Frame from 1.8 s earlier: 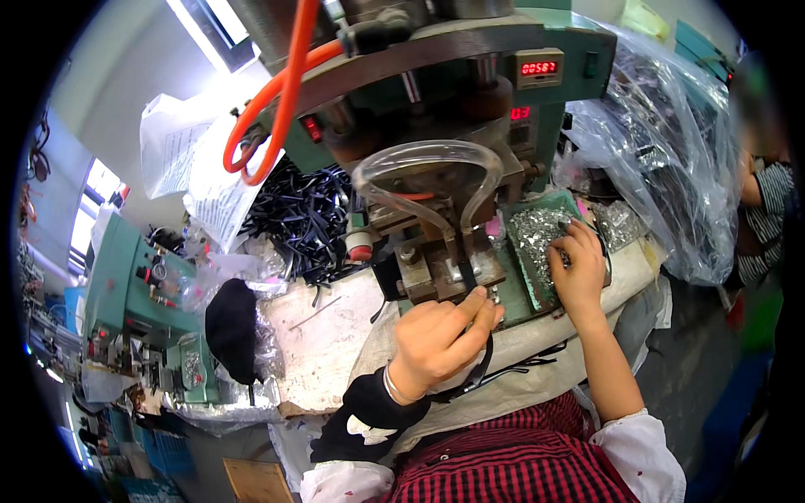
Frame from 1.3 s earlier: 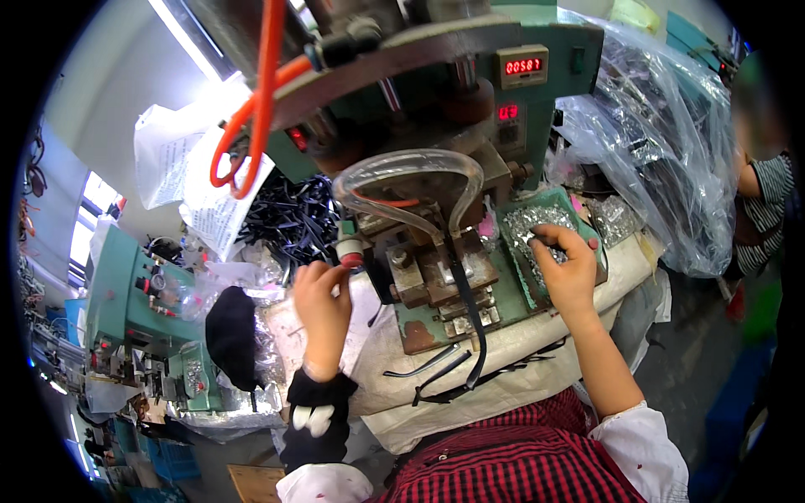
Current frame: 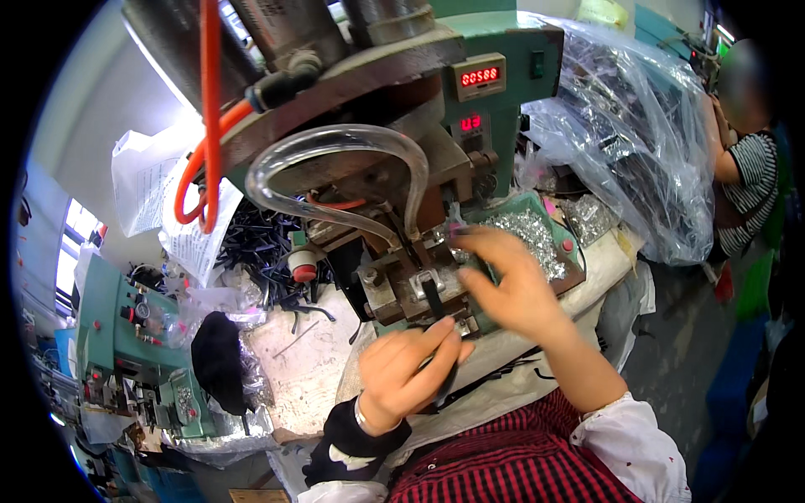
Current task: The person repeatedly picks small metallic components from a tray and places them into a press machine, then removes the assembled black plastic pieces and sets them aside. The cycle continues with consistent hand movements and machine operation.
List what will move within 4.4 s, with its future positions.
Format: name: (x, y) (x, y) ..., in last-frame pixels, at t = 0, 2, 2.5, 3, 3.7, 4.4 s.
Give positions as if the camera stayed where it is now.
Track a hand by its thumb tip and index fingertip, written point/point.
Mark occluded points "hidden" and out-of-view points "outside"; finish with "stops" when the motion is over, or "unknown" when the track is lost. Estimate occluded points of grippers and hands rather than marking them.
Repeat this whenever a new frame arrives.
black eyeglass temple arm: hidden (355, 398) (450, 337) (457, 335) (457, 335) hidden
left hand: (459, 347)/(451, 341) (401, 375)/(388, 365) (459, 336)/(457, 337) (316, 362)/(314, 349) (309, 302)/(302, 306) (317, 292)/(306, 284)
right hand: (473, 281)/(467, 248) (435, 291)/(441, 247) (521, 263)/(524, 252) (514, 249)/(522, 241) (529, 237)/(530, 230) (433, 288)/(432, 239)

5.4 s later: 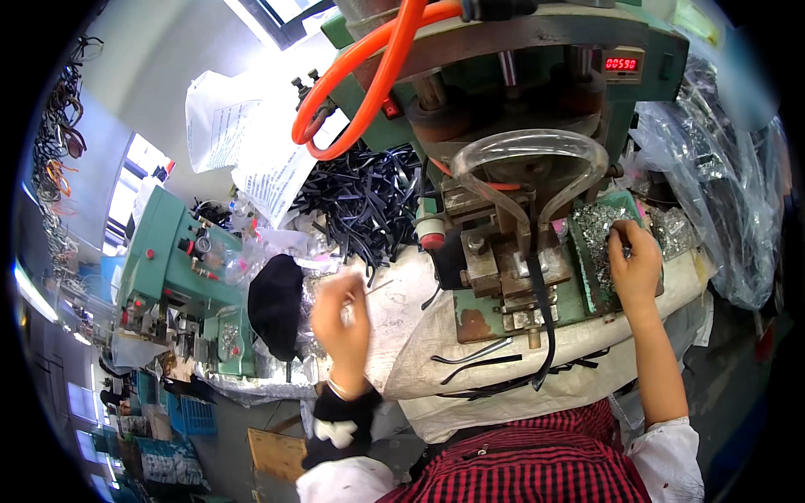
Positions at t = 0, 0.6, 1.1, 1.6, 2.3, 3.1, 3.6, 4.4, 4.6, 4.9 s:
black eyeglass temple arm: hidden (372, 278) (366, 288) (547, 322) (547, 323) (547, 323) hidden hidden hidden hidden
black eyeglass temple arm: hidden hidden hidden hidden hidden (380, 276) (349, 245) (515, 317) (522, 330) (535, 327)
left hand: (357, 289)/(357, 284) (375, 265)/(371, 270) (396, 265)/(401, 258) (547, 321)/(548, 314) (362, 312)/(363, 307) (385, 267)/(388, 265) (403, 230)/(410, 221) (538, 312)/(545, 304) (543, 320)/(548, 320) (539, 330)/(560, 313)
right hand: (615, 235)/(617, 231) (632, 262)/(632, 256) (534, 249)/(542, 206) (597, 254)/(603, 232) (608, 239)/(612, 236) (596, 235)/(601, 225) (523, 260)/(534, 213) (610, 253)/(618, 245) (621, 242)/(628, 241) (624, 242)/(628, 230)

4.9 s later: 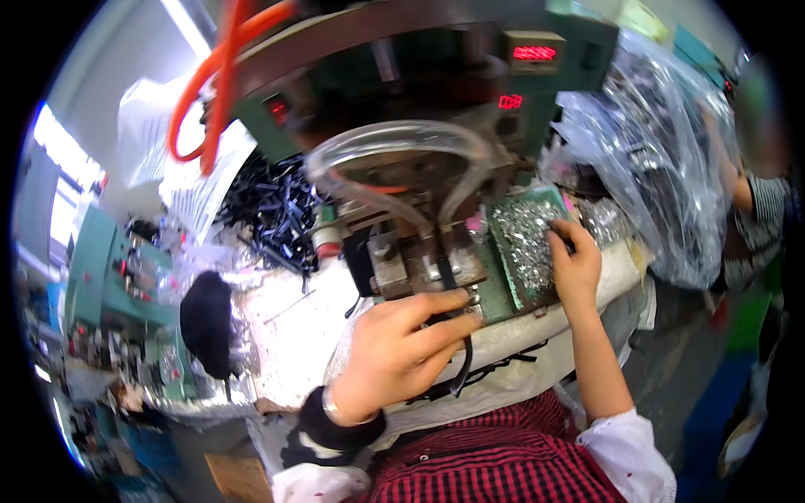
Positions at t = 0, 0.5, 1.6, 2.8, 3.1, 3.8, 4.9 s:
black eyeglass temple arm: (463, 327) (478, 309) hidden hidden hidden hidden hidden
gray eyeglass temple arm: hidden hidden (305, 325) (463, 326) (463, 326) hidden hidden
black eyeglass temple arm: hidden hidden hidden hidden hidden (278, 281) (461, 322)
left hand: (458, 333)/(476, 314) outside (331, 298)/(323, 290) (308, 289)/(311, 283) (329, 276)/(329, 274) (300, 259)/(301, 251) (472, 447)/(495, 442)
right hand: (550, 236)/(554, 223) (536, 241)/(538, 233) (462, 287)/(463, 243) (542, 228)/(540, 222) (565, 256)/(566, 249) (442, 251)/(451, 209) (548, 240)/(548, 232)

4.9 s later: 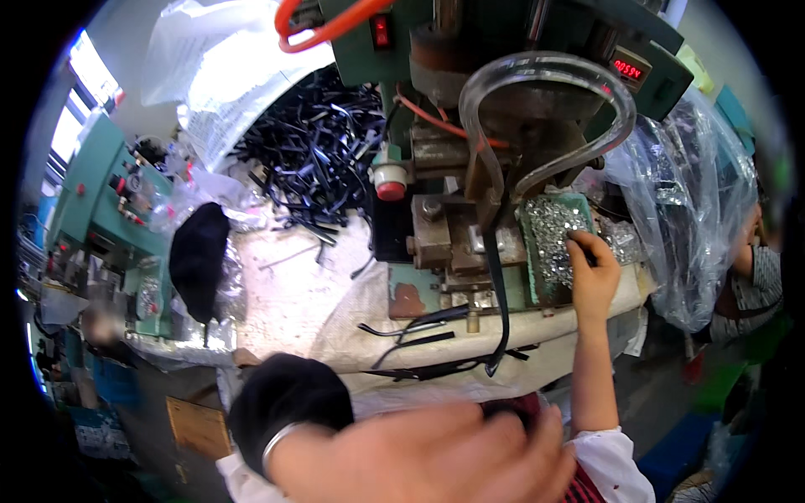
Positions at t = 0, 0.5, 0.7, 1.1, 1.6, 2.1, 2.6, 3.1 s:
black eyeglass temple arm: hidden hidden (311, 232) (322, 239) (433, 300) (489, 303) stops
left hand: (500, 434)/(529, 430) (305, 217)/(294, 225) (314, 224)/(309, 240) (343, 248)/(339, 243) (472, 304)/(471, 294) (503, 299)/(509, 294) (305, 228)/(307, 221) (303, 207)/(294, 187)
right hand: (572, 245)/(574, 237) (586, 265)/(589, 257) (559, 268)/(562, 255) (495, 231)/(510, 203) (547, 257)/(557, 232) (560, 246)/(567, 242) (576, 239)/(578, 232) (579, 233)/(580, 224)

